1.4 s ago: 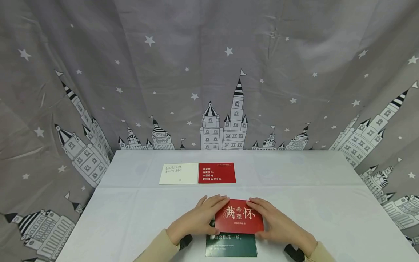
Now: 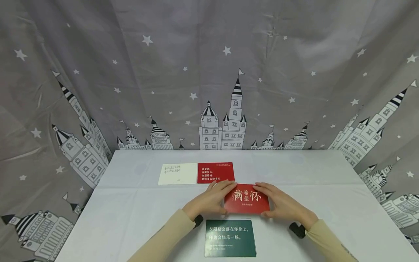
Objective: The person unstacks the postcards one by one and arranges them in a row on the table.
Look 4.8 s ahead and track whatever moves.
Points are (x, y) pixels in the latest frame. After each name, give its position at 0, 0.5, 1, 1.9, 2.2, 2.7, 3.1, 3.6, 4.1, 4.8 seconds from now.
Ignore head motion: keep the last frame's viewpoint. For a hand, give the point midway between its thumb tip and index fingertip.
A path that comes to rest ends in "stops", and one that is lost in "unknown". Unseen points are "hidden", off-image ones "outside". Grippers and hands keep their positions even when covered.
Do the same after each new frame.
red postcard with large Chinese characters: (247, 199) (248, 194) (250, 191) (252, 183) (253, 181) (253, 175) (253, 173) stops
left hand: (225, 197) (227, 193) (229, 190) (232, 183) (233, 180) (234, 176) unknown
right hand: (249, 199) (251, 195) (252, 191) (254, 184) (255, 181) (254, 176) (254, 173) stops

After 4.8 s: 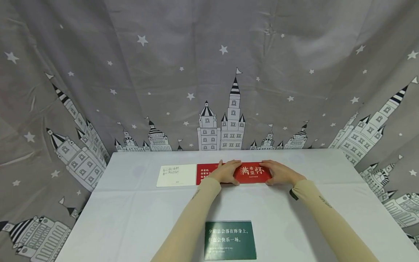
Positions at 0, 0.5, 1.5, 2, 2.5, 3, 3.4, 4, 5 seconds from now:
right hand: (255, 173) (254, 173) (249, 176) (243, 187) (239, 198) (238, 215) (237, 227) (235, 246) (232, 245)

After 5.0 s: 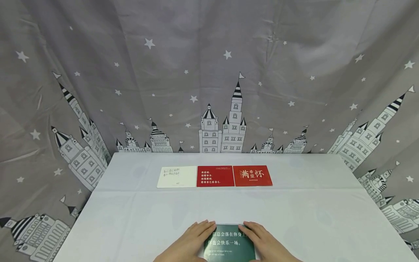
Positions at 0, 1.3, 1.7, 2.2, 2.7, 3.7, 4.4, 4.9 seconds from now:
green postcard with white text: (229, 244) (229, 241) (226, 240) (219, 236) (212, 233) (199, 230) (188, 226) (180, 223)
left hand: (209, 245) (208, 243) (204, 242) (195, 237) (188, 235) (175, 232) (166, 228) (158, 224)
right hand: (232, 247) (235, 243) (231, 243) (225, 238) (219, 235) (206, 230) (196, 226) (188, 223)

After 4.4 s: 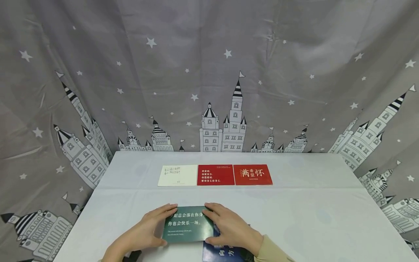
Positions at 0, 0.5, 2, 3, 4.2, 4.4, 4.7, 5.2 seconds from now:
green postcard with white text: (189, 223) (180, 220) (158, 208) (150, 208) stops
left hand: (167, 225) (158, 222) (137, 210) (130, 209) (128, 205) (128, 206) (128, 206) (135, 202)
right hand: (196, 224) (188, 221) (165, 209) (157, 209) (154, 207) stops

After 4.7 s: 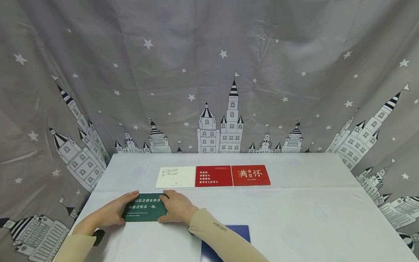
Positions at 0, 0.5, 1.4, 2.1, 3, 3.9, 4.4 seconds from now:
left hand: (126, 208) (133, 204) (155, 204) (173, 210) (194, 226) (210, 248) (211, 251)
right hand: (153, 208) (154, 206) (175, 204) (199, 202) (220, 216) (228, 241) (227, 249)

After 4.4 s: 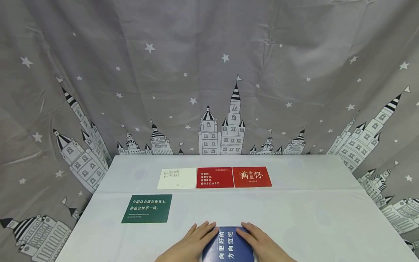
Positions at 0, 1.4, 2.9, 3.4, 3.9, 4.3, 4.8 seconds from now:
blue postcard with white text: (228, 246) (227, 244) (209, 228) (205, 224) (200, 219) (197, 214) (194, 210)
left hand: (212, 252) (209, 246) (188, 230) (183, 225) (179, 220) (177, 215) (174, 211)
right hand: (229, 251) (230, 247) (215, 229) (211, 224) (207, 219) (203, 214) (200, 210)

